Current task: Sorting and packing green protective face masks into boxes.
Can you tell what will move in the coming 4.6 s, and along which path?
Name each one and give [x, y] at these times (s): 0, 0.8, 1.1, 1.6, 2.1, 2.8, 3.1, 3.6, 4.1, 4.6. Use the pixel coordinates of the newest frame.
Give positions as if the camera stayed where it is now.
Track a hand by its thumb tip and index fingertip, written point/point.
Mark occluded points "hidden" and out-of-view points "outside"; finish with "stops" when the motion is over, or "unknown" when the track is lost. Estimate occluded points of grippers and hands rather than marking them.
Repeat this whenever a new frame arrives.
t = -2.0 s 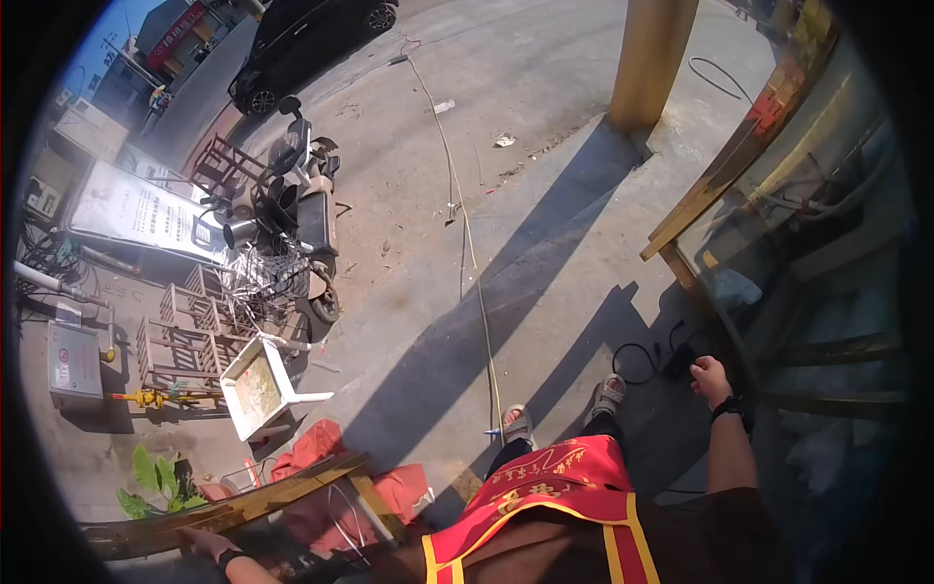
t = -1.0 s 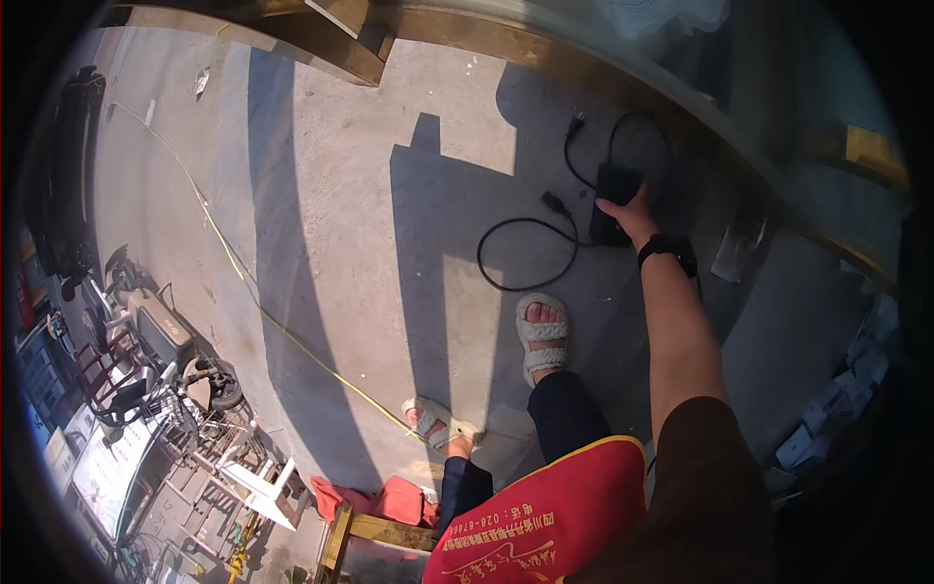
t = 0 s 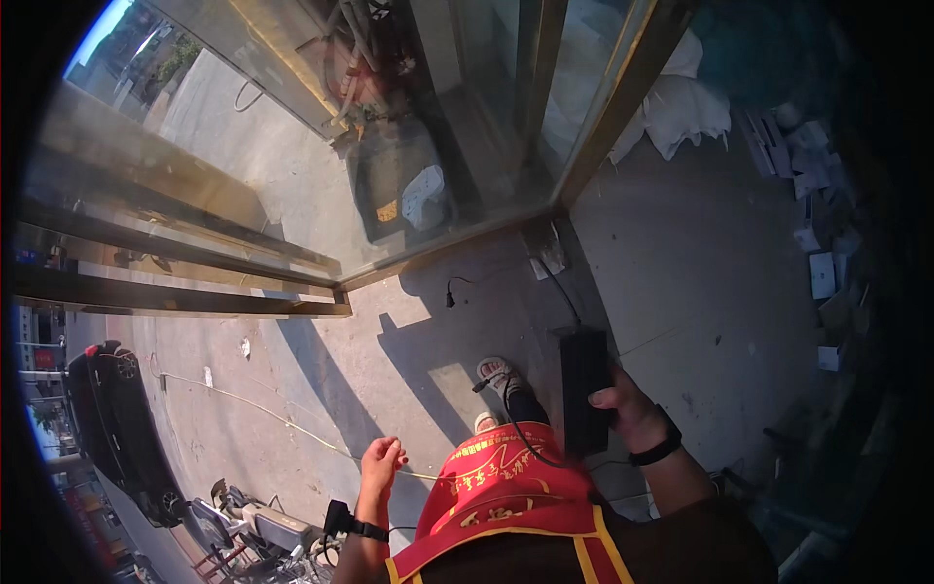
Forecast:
black power adapter with cables: [582, 390] hidden hidden hidden hidden hidden hidden hidden [865, 461] hidden
left hand: [396, 441]/[396, 438] [817, 404]/[799, 413] [851, 388]/[841, 385] unknown

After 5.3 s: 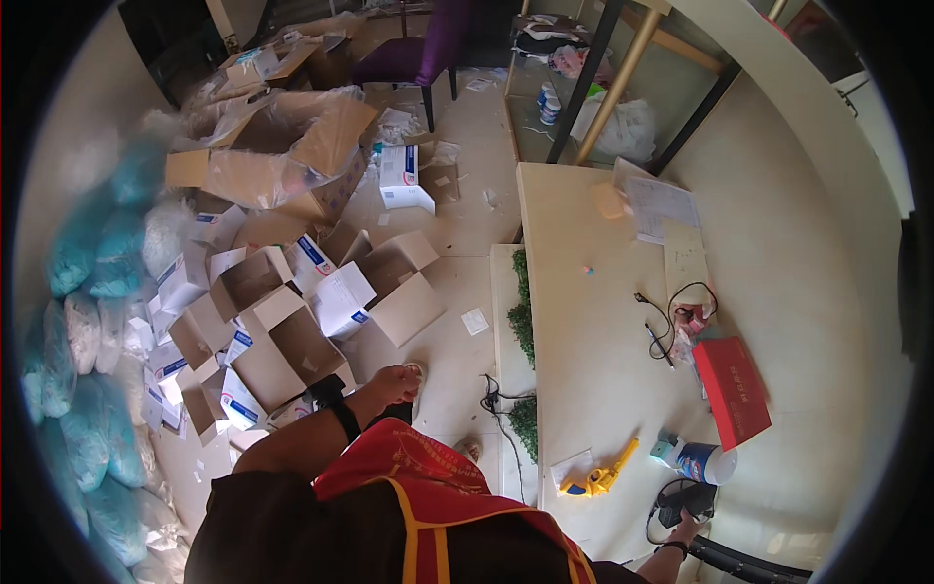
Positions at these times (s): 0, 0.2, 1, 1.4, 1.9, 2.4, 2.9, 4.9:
teal face mask with white straps: [376, 149] [376, 149] [376, 149] [376, 149] [376, 149] [376, 149] [376, 149] [394, 133]
left hand: [419, 382]/[417, 386] [416, 352]/[414, 356] [322, 129]/[322, 132] [415, 49]/[412, 41] [429, 53]/[429, 49] [378, 52]/[376, 55] [407, 66]/[405, 73] [393, 135]/[385, 142]
right hand: [685, 509]/[701, 510] [636, 521]/[647, 516] [369, 128]/[369, 127] [372, 128]/[369, 131] [385, 120]/[383, 125] [416, 55]/[414, 60] outside unknown

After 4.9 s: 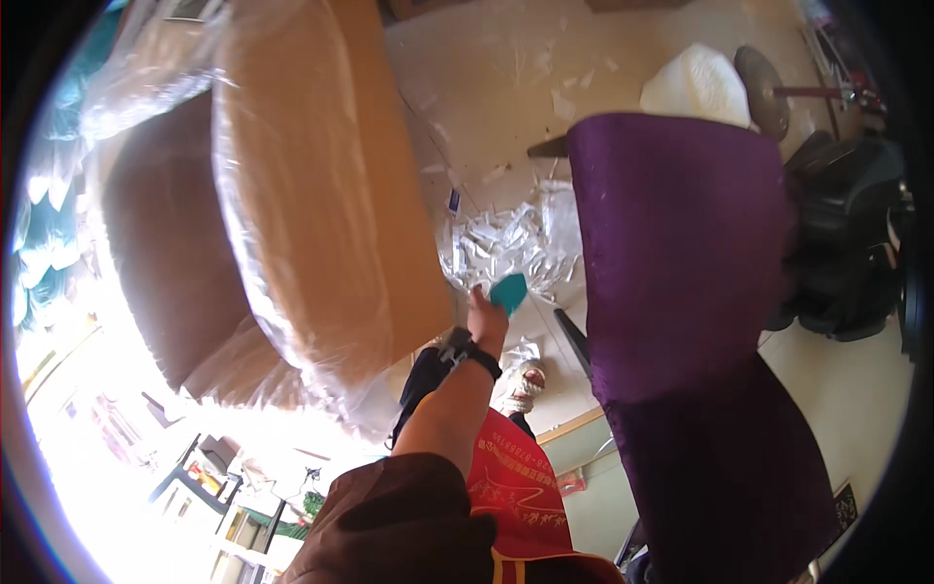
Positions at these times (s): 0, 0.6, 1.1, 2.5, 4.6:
teal face mask with white straps: [508, 293] [525, 399] [140, 362] hidden hidden
left hand: [496, 301]/[479, 286] [492, 414]/[494, 385] [146, 429]/[121, 365] unknown

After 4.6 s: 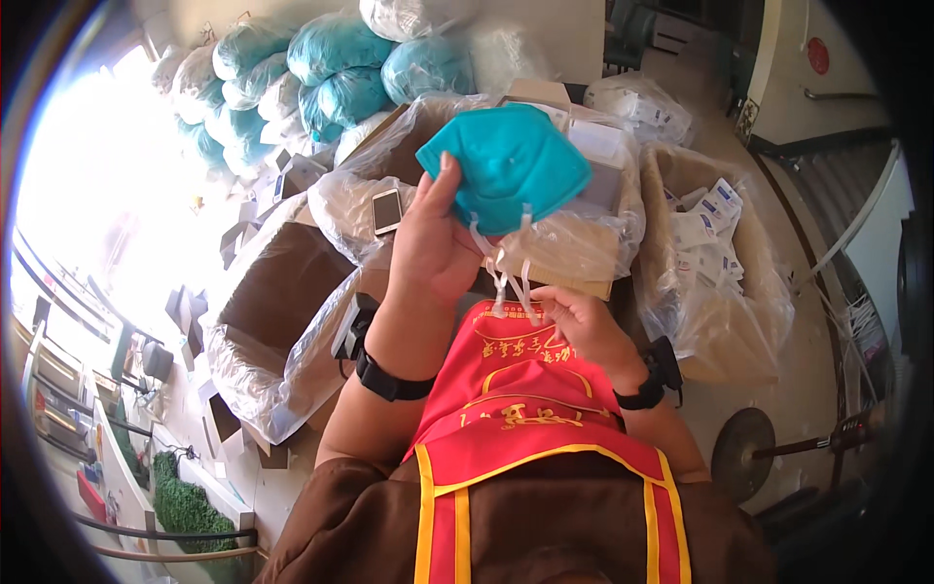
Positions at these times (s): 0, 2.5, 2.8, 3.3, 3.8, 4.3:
teal face mask with white straps: [506, 168] [542, 304] [509, 315] [516, 341] [519, 342] [433, 264]
left hand: [443, 156]/[466, 145] [554, 342]/[551, 337] [549, 363]/[531, 366] [495, 385]/[490, 377] [465, 378]/[456, 362] [442, 306]/[434, 307]
right hand: [543, 309]/[532, 296] [581, 350]/[581, 360] [585, 354]/[593, 360] [592, 393]/[603, 387] [614, 410]/[628, 414] [671, 429]/[666, 437]

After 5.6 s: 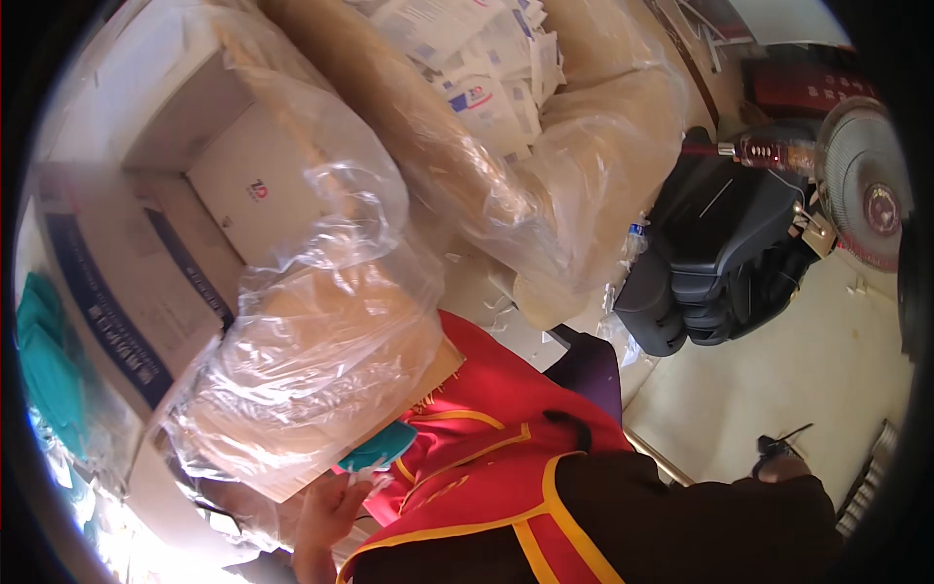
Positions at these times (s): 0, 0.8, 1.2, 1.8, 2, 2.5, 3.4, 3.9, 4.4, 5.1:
teal face mask with white straps: [378, 447] hidden hidden hidden hidden hidden [264, 567] [258, 514] [269, 487] [270, 500]
purple upholstered chair: [587, 372] hidden hidden [526, 339] [511, 323] hidden hidden hidden hidden hidden
left hand: [366, 481]/[366, 488] [433, 460]/[438, 456] [406, 447]/[413, 443] [358, 495]/[361, 487] [356, 493]/[358, 485] [386, 474]/[389, 464] [323, 582]/[327, 574] [287, 496]/[279, 495] [302, 473]/[295, 473] [295, 477]/[289, 479]
right hand: [707, 481]/[708, 480] [580, 371]/[572, 366] [569, 388]/[563, 383] [540, 382]/[538, 368] [525, 363]/[524, 343] [507, 357]/[496, 338] [411, 376]/[394, 364] [319, 359]/[271, 334] [289, 333]/[244, 293] [293, 356]/[263, 299]

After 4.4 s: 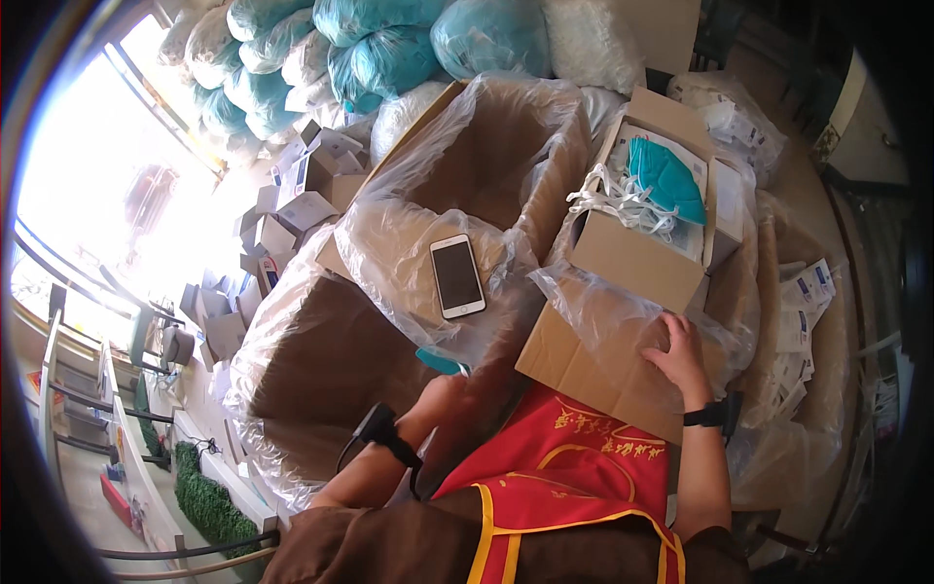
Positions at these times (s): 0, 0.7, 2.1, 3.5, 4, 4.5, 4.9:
teal face mask with white straps: [439, 361] [435, 361] [505, 369] hidden [873, 417] [787, 242] [693, 375]
left hand: [472, 394]/[460, 388] [476, 387]/[460, 382] [533, 448]/[524, 463] [649, 268]/[661, 248] [677, 212]/[658, 206] [686, 395]/[684, 324] [664, 397]/[651, 337]
right hand: [647, 352]/[665, 316] [635, 360]/[656, 330] [679, 454]/[682, 442] unknown

